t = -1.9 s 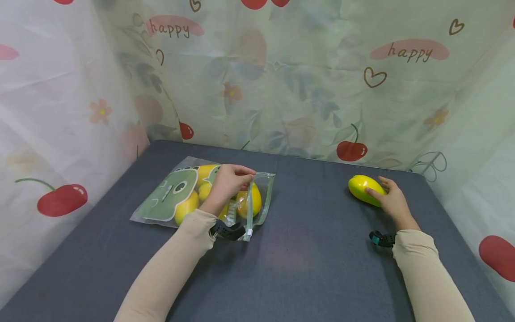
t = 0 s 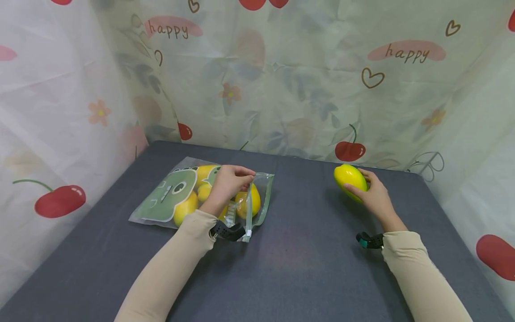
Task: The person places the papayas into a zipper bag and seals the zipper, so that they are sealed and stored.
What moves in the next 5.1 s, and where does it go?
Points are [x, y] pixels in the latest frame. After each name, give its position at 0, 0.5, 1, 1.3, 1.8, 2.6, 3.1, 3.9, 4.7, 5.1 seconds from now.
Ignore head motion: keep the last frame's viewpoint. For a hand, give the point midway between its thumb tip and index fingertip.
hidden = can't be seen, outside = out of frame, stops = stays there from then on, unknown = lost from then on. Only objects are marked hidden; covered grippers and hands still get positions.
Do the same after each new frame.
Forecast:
yellow-green papaya: [352, 182] [339, 178] [322, 179] [315, 183] [299, 191] [279, 210] [273, 216] [267, 215] [255, 215] [252, 215]
right hand: [349, 175] [337, 172] [320, 173] [311, 178] [296, 187] [276, 205] [269, 212] [267, 210] [267, 205] [267, 205]

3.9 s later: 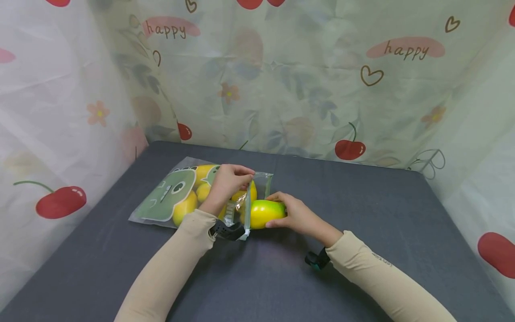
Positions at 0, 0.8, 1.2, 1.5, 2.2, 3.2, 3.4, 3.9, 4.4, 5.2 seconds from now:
yellow-green papaya: [266, 215] [254, 215] [251, 214] [249, 215] [245, 216] [241, 215] stops
right hand: [266, 210] [266, 205] [266, 205] [265, 207] [261, 212] [256, 214] [255, 213] [254, 214] [256, 212] [264, 202]

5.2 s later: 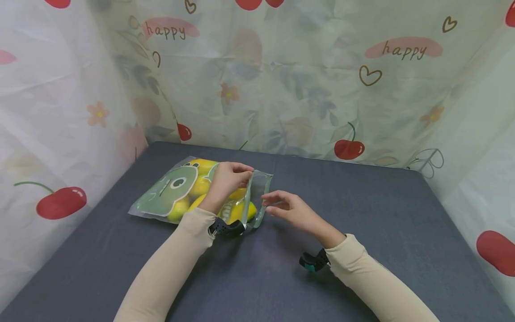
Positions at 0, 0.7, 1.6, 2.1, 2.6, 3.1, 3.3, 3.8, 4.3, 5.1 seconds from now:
left hand: [254, 172] [253, 171] [254, 170] [253, 169] [253, 169] [250, 167] [238, 160] [232, 201] [241, 243] [240, 228]
right hand: [264, 202] [263, 216] [248, 228] [248, 225] [249, 225] [250, 226] stops

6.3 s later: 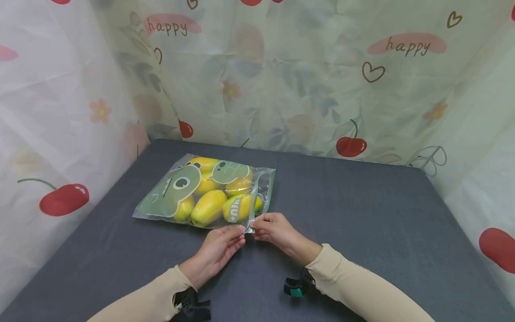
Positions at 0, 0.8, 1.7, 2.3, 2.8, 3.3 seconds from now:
yellow-green papaya: [242, 207] [242, 207] [242, 207] [251, 200] [256, 204] [255, 207]
clear zipper bag with green cartoon print: [208, 191] [208, 191] [210, 191] [220, 195] [225, 197] [225, 198]
left hand: [245, 225] [247, 225] [248, 225] [254, 233] [257, 237] [257, 244]
right hand: [250, 224] [253, 210] [259, 196] [277, 178] [285, 173] [283, 176]

